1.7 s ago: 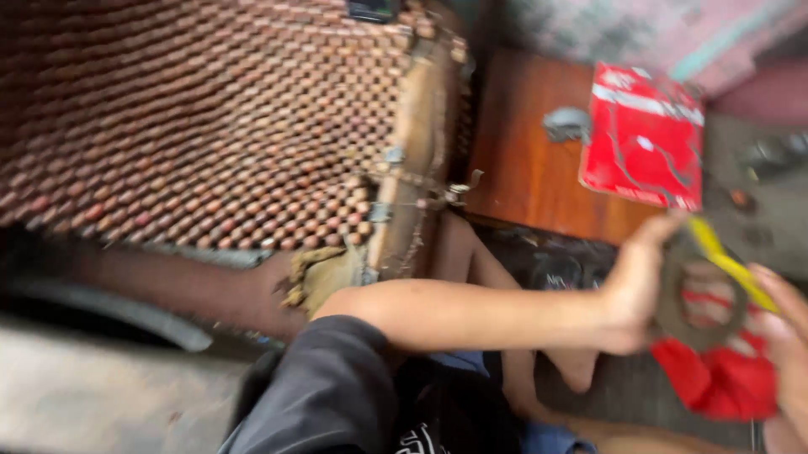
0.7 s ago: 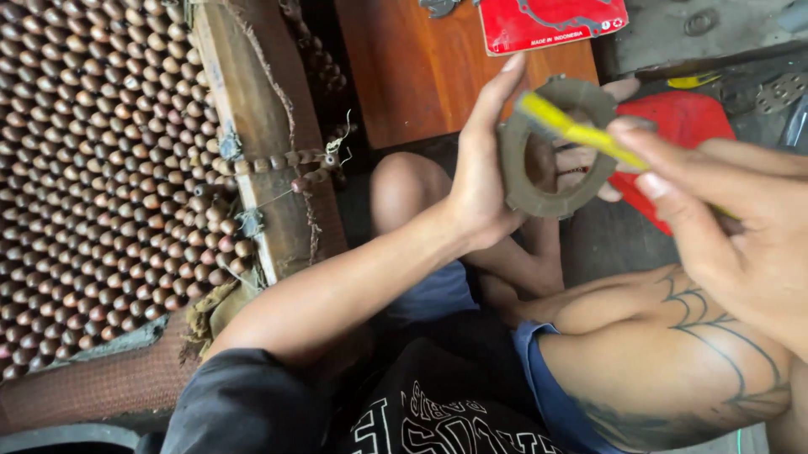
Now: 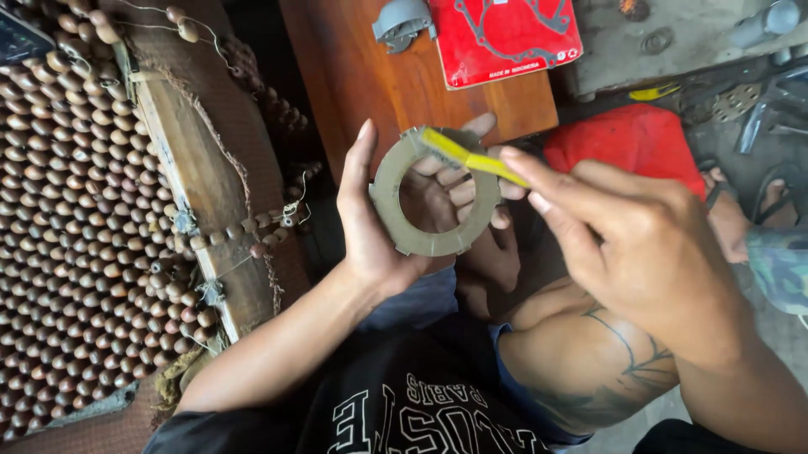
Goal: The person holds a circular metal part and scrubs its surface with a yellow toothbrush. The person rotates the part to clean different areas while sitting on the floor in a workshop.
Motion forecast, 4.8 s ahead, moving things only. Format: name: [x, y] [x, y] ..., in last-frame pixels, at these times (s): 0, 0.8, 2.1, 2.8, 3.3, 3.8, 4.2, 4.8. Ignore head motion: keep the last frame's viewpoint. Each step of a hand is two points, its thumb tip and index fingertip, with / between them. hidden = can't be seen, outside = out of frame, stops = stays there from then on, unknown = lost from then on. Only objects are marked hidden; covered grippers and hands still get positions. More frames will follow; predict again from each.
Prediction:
ring-shaped metal clutch plate: [434, 192] [498, 283] [666, 321] [647, 124] [560, 102] [532, 76] [525, 67] [513, 67]
yellow toothbrush: [492, 166] [553, 284] [791, 414] [768, 156] [603, 98] [597, 96] [593, 75] [584, 58]
left hand: [372, 124]/[493, 126] [462, 216]/[574, 233] [631, 255]/outside [619, 21]/[742, 56] [533, 37]/[615, 47] [502, 16]/[591, 17] [484, 7]/[580, 4] [468, 14]/[541, 15]
right hand: [537, 211]/[500, 163] [586, 330]/[565, 283] [796, 451]/outside [782, 214]/[783, 137] [632, 148]/[618, 98] [621, 138]/[609, 85] [619, 124]/[605, 64] [611, 106]/[595, 45]

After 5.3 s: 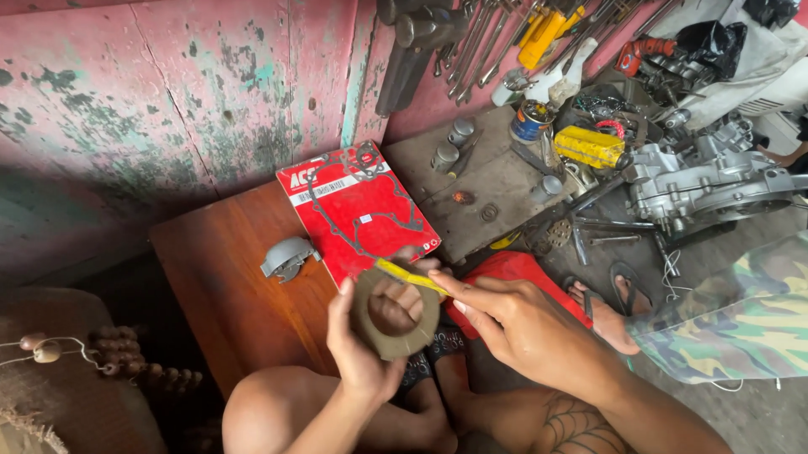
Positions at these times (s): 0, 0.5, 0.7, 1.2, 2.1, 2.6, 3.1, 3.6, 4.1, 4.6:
ring-shaped metal clutch plate: [395, 309] [384, 302] [364, 293] [387, 305] [409, 315] [421, 318] [401, 306] [397, 306] [397, 309] [373, 297]
yellow toothbrush: [423, 281] [418, 291] [421, 295] [431, 279] [441, 285] [458, 295] [453, 299] [448, 297] [438, 286] [422, 299]
left hand: [345, 278]/[410, 253] [337, 275]/[397, 242] [316, 269]/[382, 235] [339, 281]/[397, 245] [364, 284]/[416, 270] [381, 281]/[434, 268] [369, 284]/[420, 258] [359, 280]/[410, 254] [359, 283]/[402, 250] [331, 275]/[382, 243]
right hand: [463, 310]/[432, 273] [456, 315]/[425, 281] [462, 317]/[428, 283] [465, 300]/[438, 270] [475, 310]/[448, 277] [492, 320]/[461, 288] [489, 324]/[458, 294] [482, 322]/[454, 293] [473, 314]/[447, 283] [461, 321]/[428, 290]

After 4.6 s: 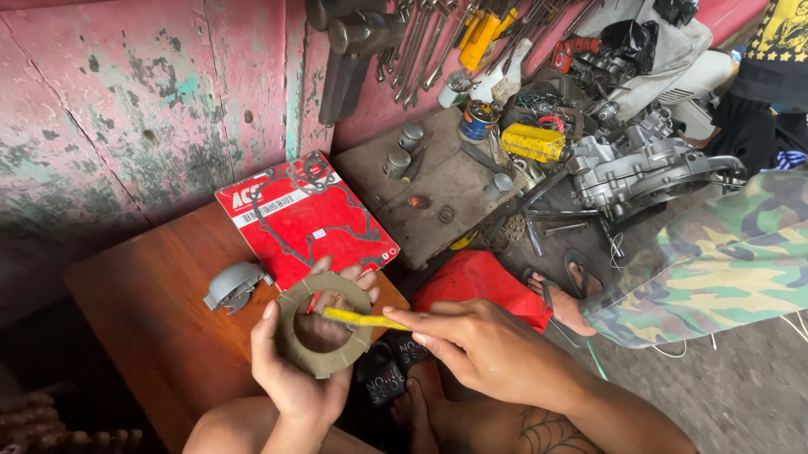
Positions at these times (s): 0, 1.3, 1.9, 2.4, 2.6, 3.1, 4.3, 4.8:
ring-shaped metal clutch plate: [324, 324] [329, 324] [355, 329] [329, 317] [333, 325] [350, 332] [325, 330] [272, 322]
yellow toothbrush: [376, 322] [357, 283] [390, 294] [394, 300] [389, 302] [382, 295] [385, 304] [368, 335]
left hand: [274, 307]/[331, 263] [281, 306]/[323, 260] [320, 304]/[361, 270] [294, 300]/[339, 254] [291, 303]/[341, 258] [303, 314]/[348, 263] [289, 317]/[315, 263] [223, 318]/[253, 258]
right hand: [419, 339]/[382, 310] [395, 304]/[364, 275] [433, 315]/[398, 288] [436, 320]/[403, 293] [433, 326]/[398, 295] [422, 324]/[389, 296] [436, 330]/[399, 305] [420, 356]/[382, 323]

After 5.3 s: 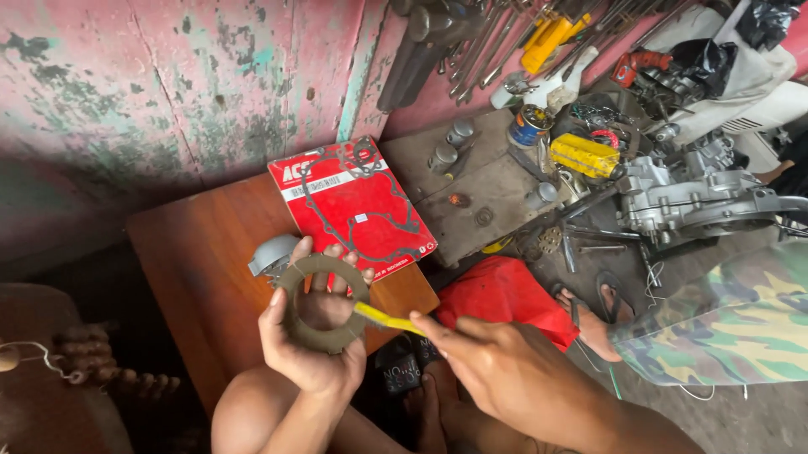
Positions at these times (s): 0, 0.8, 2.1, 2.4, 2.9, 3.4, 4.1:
yellow toothbrush: [401, 324] [414, 310] [406, 317] [403, 329] [411, 320] [415, 316] [415, 313]
left hand: [279, 297]/[310, 242] [276, 296]/[311, 244] [277, 296]/[312, 241] [284, 289]/[318, 241] [295, 287]/[329, 243] stops
right hand: [448, 367]/[409, 323] [453, 350]/[416, 311] [447, 353]/[413, 313] [445, 360]/[410, 325] [450, 358]/[415, 320] [456, 359]/[420, 320] [459, 347]/[423, 312]

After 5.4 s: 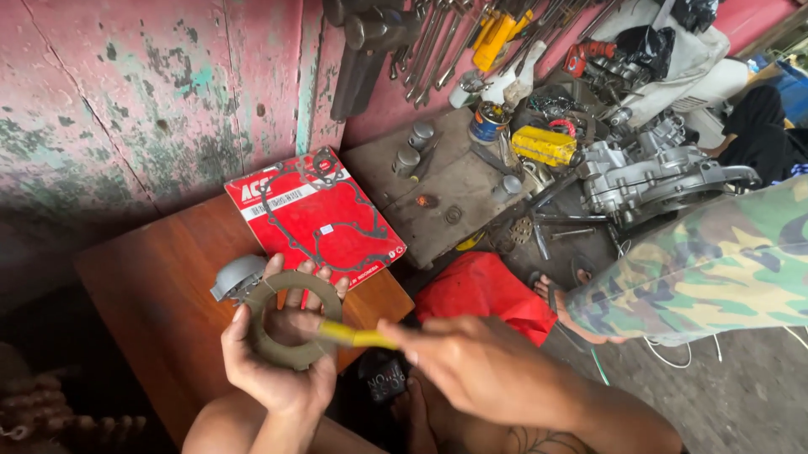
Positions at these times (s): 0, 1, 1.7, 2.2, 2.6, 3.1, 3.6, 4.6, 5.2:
ring-shaped metal clutch plate: [294, 319] [295, 320] [311, 312] [348, 319] [360, 323] [361, 323] [355, 325] [336, 319] [329, 318]
yellow toothbrush: [366, 338] [373, 350] [392, 330] [373, 306] [375, 300] [379, 300] [368, 319] [362, 352] [402, 300]
left hand: [243, 311]/[283, 259] [242, 309]/[285, 258] [260, 296]/[308, 250] [294, 290]/[360, 251] [289, 283]/[382, 259] [300, 277]/[390, 264] [292, 278]/[383, 263] [285, 292]/[350, 254] [282, 295]/[331, 247]
right hand: [416, 356]/[377, 325] [421, 363]/[383, 332] [440, 346]/[400, 312] [425, 335]/[385, 300] [423, 338]/[380, 301] [430, 342]/[387, 305] [421, 354]/[379, 320] [413, 367]/[371, 338] [442, 330]/[407, 295]

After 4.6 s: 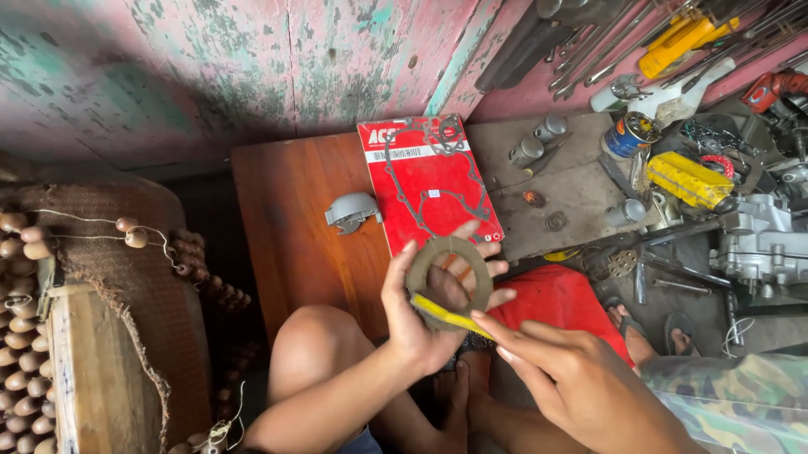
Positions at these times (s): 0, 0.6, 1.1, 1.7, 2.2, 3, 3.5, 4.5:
ring-shaped metal clutch plate: [449, 284] [443, 280] [427, 266] [493, 303] [542, 378] [562, 442] [562, 425] [603, 440]
yellow toothbrush: [462, 323] [514, 290] [498, 313] [561, 334] [615, 445] outside outside [679, 438]
left hand: [414, 242]/[480, 228] [413, 244]/[464, 215] [393, 236]/[441, 204] [468, 273]/[507, 239] [521, 369]/[541, 294] [538, 439]/[563, 345] [530, 412]/[569, 335] [576, 419]/[604, 345]
right hand: [508, 357]/[476, 313] [546, 333]/[521, 286] [540, 353]/[505, 307] [598, 379]/[568, 330] outside/[620, 434] outside outside outside/[680, 434]

